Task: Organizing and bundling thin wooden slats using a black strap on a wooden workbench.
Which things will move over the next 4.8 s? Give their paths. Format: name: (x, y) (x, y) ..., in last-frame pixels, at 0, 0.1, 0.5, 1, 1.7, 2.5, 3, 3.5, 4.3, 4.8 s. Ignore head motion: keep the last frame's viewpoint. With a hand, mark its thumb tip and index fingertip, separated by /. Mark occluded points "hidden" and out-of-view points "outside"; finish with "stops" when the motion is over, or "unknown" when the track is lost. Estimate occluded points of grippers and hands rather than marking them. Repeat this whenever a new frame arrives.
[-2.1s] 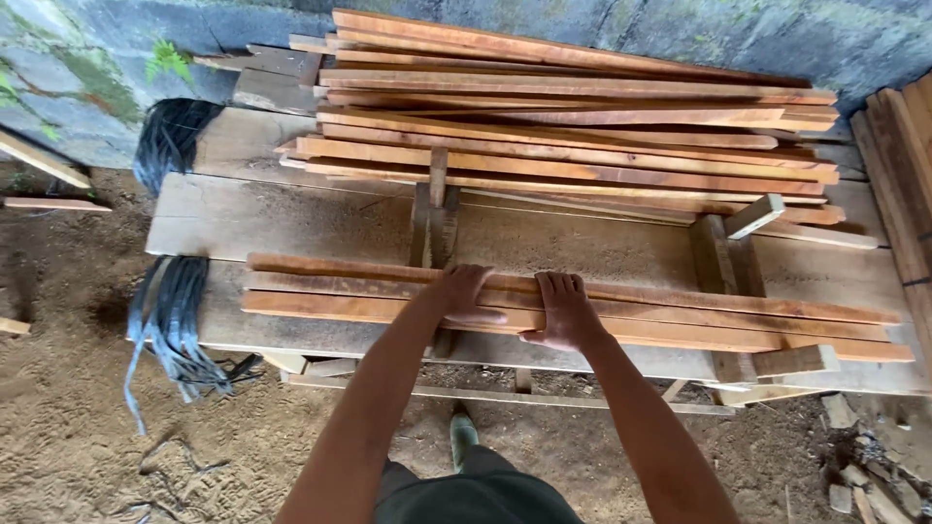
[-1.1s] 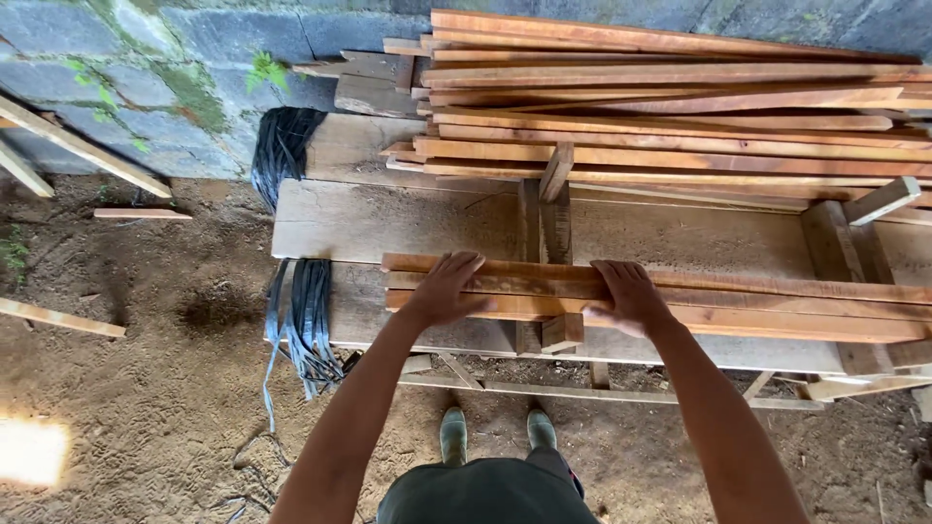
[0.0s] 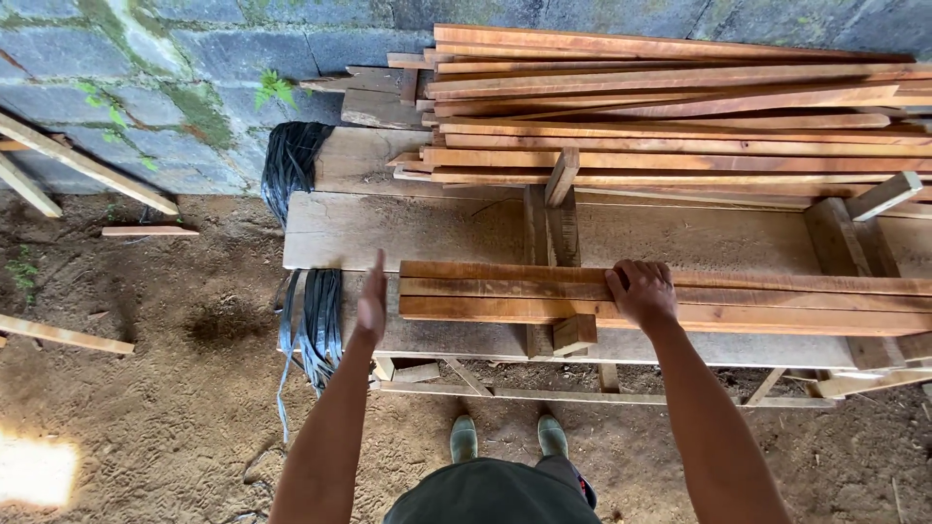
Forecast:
black strap: hidden hidden hidden hidden hidden hidden hidden (317, 290) (316, 242) (436, 225)
left hand: (370, 272)/(374, 249) (393, 272)/(396, 248) (393, 271)/(401, 252) (403, 266)/(414, 252) (440, 272)/(432, 256) (424, 261)/(430, 251) (341, 291)/(341, 286) (328, 290)/(335, 285) (324, 241)/(329, 240) (441, 224)/(432, 219)
right hand: (608, 272)/(617, 272) (607, 272)/(615, 270) (608, 271)/(612, 268) (597, 291)/(608, 266) (582, 274)/(595, 269) (505, 280)/(521, 256) (502, 282)/(517, 258) (502, 281)/(518, 257) (503, 281)/(519, 257) (436, 275)/(428, 262)

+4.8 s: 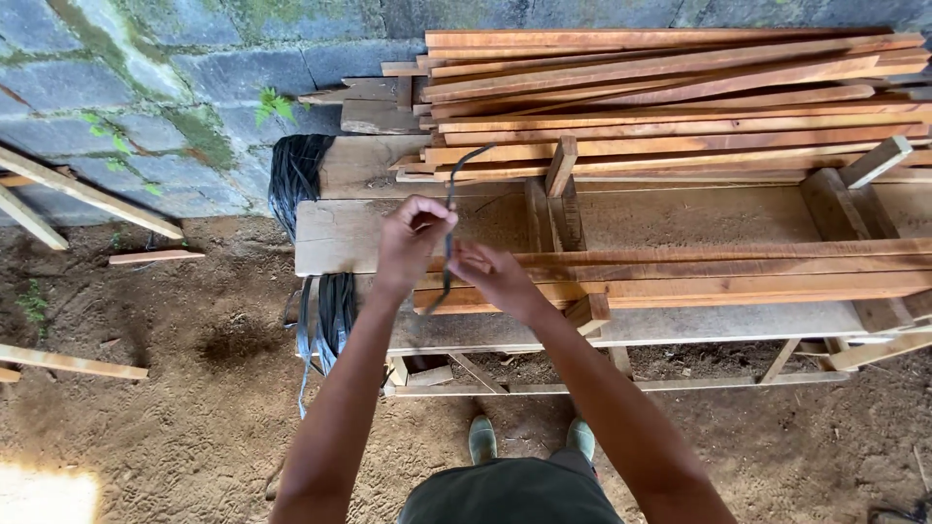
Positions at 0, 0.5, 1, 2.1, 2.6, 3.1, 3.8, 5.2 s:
black strap: (449, 218) (500, 198) (503, 187) (801, 154) (783, 203) (765, 214) (716, 225) (664, 261)
left hand: (453, 218)/(444, 213) (510, 203)/(528, 200) (436, 153)/(452, 152) (833, 173)/(831, 120) (680, 214)/(670, 214) (636, 213)/(631, 211) (623, 229)/(617, 234) (640, 335)/(651, 321)
right hand: (453, 267)/(444, 255) (518, 226)/(513, 247) (636, 244)/(629, 257) (752, 214)/(756, 224) (847, 183)/(825, 194) (835, 211)/(815, 225) (694, 216)/(687, 213) (667, 261)/(664, 265)

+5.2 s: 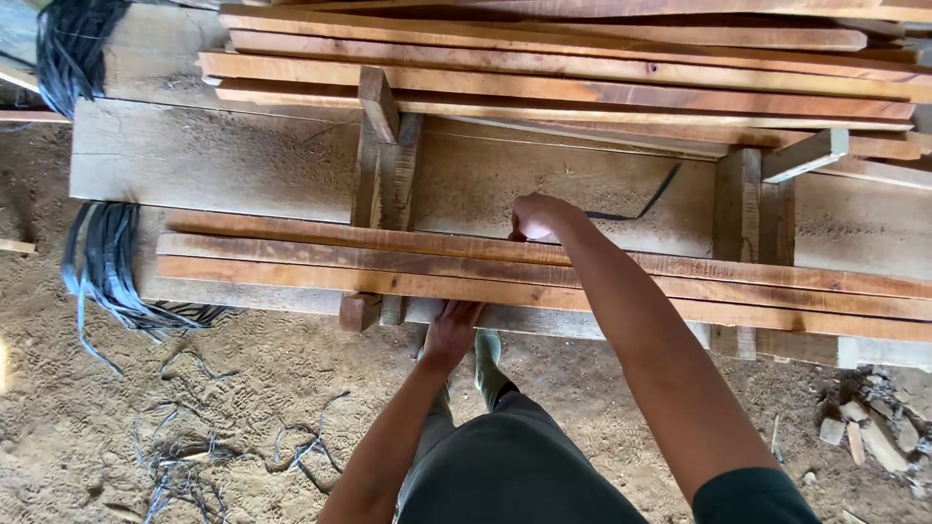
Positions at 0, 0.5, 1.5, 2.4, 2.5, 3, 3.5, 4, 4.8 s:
black strap: (521, 236) (492, 263) (447, 265) (447, 264) (448, 266) (446, 266) (459, 260) (455, 261) (449, 267)
left hand: (474, 315)/(489, 301) (438, 358)/(460, 348) (421, 294)/(447, 285) (462, 207)/(463, 232) (452, 207)/(460, 227) (440, 204)/(447, 199) (475, 221)/(460, 250) (465, 220)/(468, 225) (464, 234)/(459, 231)
right hand: (524, 236)/(523, 239) (501, 270)/(496, 275) (454, 222)/(454, 220) (464, 228)/(456, 240) (470, 217)/(453, 228) (451, 242)/(449, 249) (469, 200)/(459, 214) (488, 204)/(464, 203) (476, 222)/(469, 215)

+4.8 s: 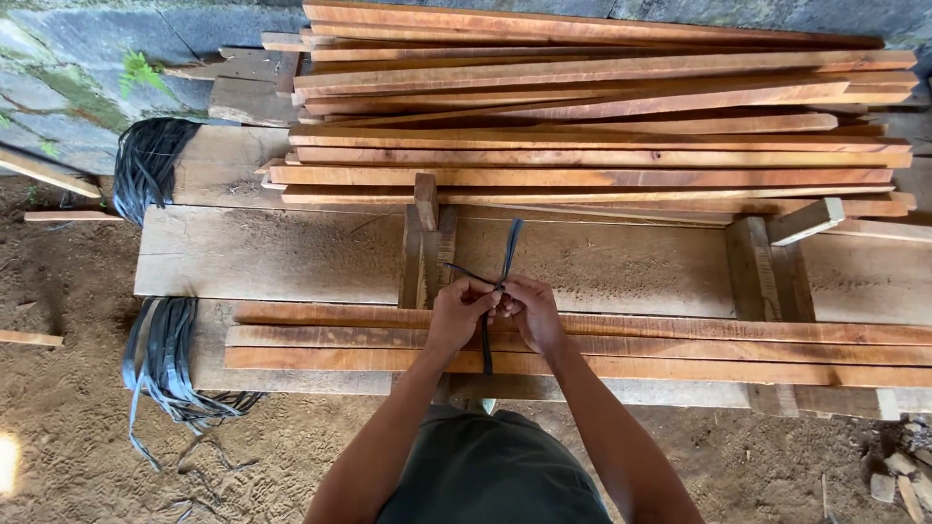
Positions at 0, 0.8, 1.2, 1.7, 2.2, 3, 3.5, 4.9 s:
left hand: (498, 296)/(493, 294) (508, 295)/(501, 313) (500, 311)/(490, 317) (501, 296)/(496, 295) (499, 290)/(496, 288) (487, 283)/(485, 298) (475, 282)/(480, 290) (475, 288)/(471, 298)

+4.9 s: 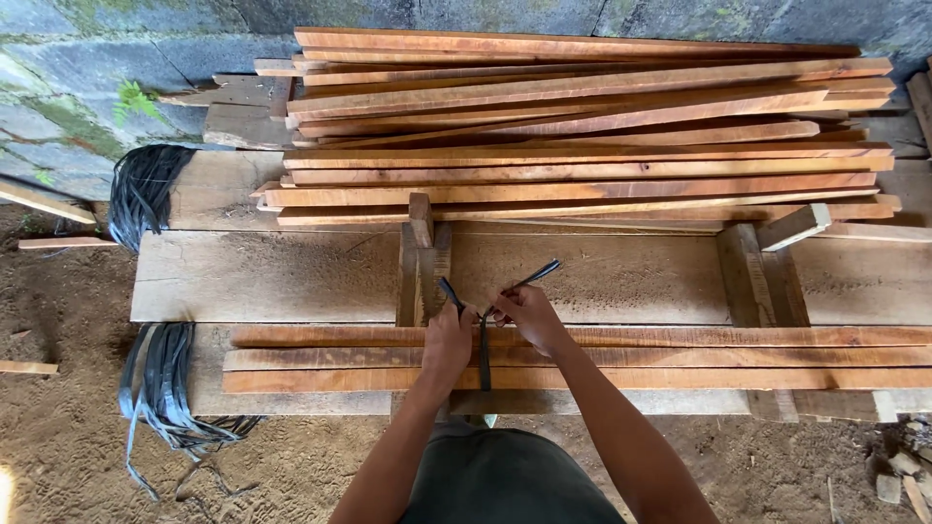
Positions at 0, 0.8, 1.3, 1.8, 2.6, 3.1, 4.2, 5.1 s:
black strap: (484, 344) (487, 339) (481, 349) (482, 338) (474, 332) (472, 333) (470, 329) (474, 323)
left hand: (470, 302)/(466, 312) (475, 305)/(472, 316) (463, 329)/(454, 348) (468, 331)/(458, 339) (459, 312)/(462, 336) (458, 328)/(465, 361) (450, 318)/(467, 344) (469, 324)/(477, 342)
right hand: (494, 294)/(494, 299) (487, 298)/(492, 304) (487, 311)/(492, 314) (489, 293)/(491, 298) (487, 256)/(486, 272) (465, 256)/(467, 269) (455, 252)/(459, 270) (463, 248)/(469, 266)

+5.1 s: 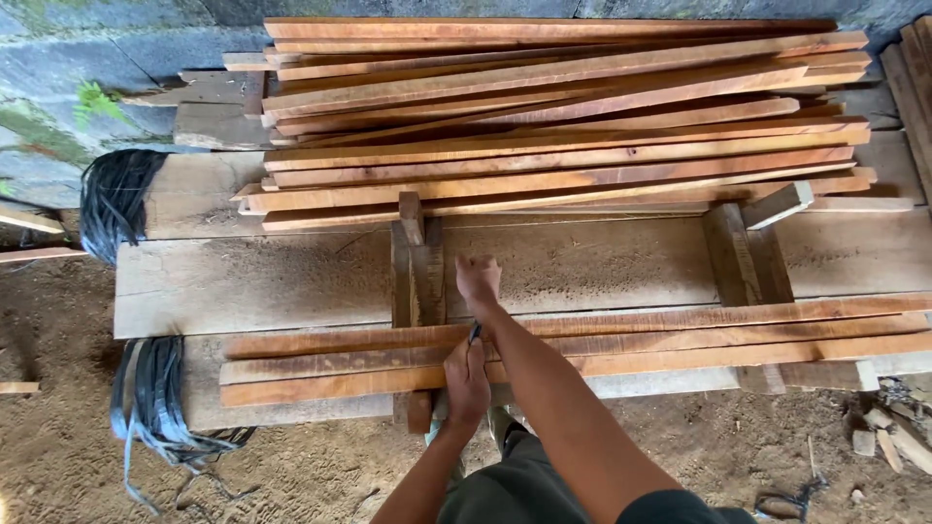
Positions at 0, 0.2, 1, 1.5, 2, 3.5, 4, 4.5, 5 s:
black strap: (479, 338) (480, 338) (481, 351) (480, 344) (479, 354) (485, 320) (484, 361) stops
left hand: (477, 343)/(486, 361) (478, 345)/(487, 358) (463, 328)/(470, 352) (464, 330)/(482, 354) (468, 302)/(476, 327) (483, 329)/(478, 334) (458, 290)/(457, 299) (469, 307)/(446, 305) (467, 326)/(468, 335)
right hand: (460, 256)/(468, 275) (458, 257)/(456, 272) (462, 259)/(464, 278) (442, 246)/(473, 258) (450, 255)/(461, 270) (489, 265)/(488, 283) (492, 363)/(481, 351) (486, 368)/(474, 352) (494, 368)/(476, 348)

